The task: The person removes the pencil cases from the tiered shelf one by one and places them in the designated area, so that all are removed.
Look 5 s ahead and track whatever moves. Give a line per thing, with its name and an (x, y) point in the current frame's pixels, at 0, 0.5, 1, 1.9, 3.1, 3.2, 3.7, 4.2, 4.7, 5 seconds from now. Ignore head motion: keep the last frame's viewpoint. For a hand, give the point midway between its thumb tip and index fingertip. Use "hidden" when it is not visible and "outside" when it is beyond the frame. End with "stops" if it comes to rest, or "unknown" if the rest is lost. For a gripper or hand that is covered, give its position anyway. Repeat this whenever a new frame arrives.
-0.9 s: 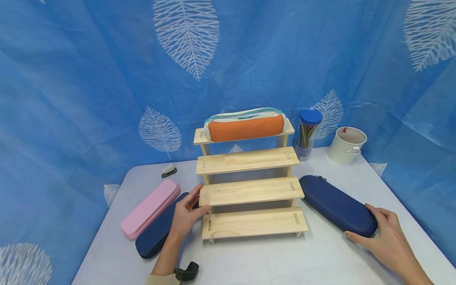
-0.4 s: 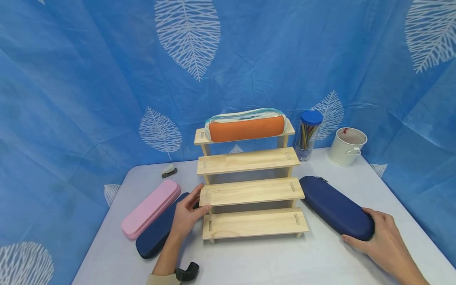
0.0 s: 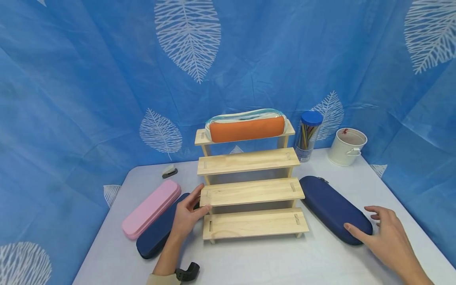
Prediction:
orange pencil case with light blue trim: (247, 127) (247, 127) (247, 127) (247, 127) (246, 127) (246, 127) (251, 126) (264, 120) (282, 120) (292, 124)
right hand: (361, 217) (352, 179) (327, 149) (294, 115) (271, 119) (272, 119) (277, 118) (292, 116) (313, 118) (324, 123)

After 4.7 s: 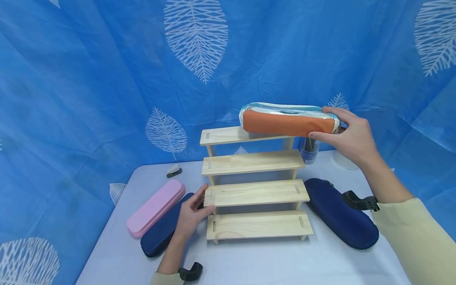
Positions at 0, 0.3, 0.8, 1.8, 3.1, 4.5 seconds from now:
orange pencil case with light blue trim: (289, 121) (298, 125) (323, 137) (369, 165) (369, 197) (373, 193)
right hand: (320, 120) (331, 125) (359, 141) (408, 178) (403, 215) (407, 209)

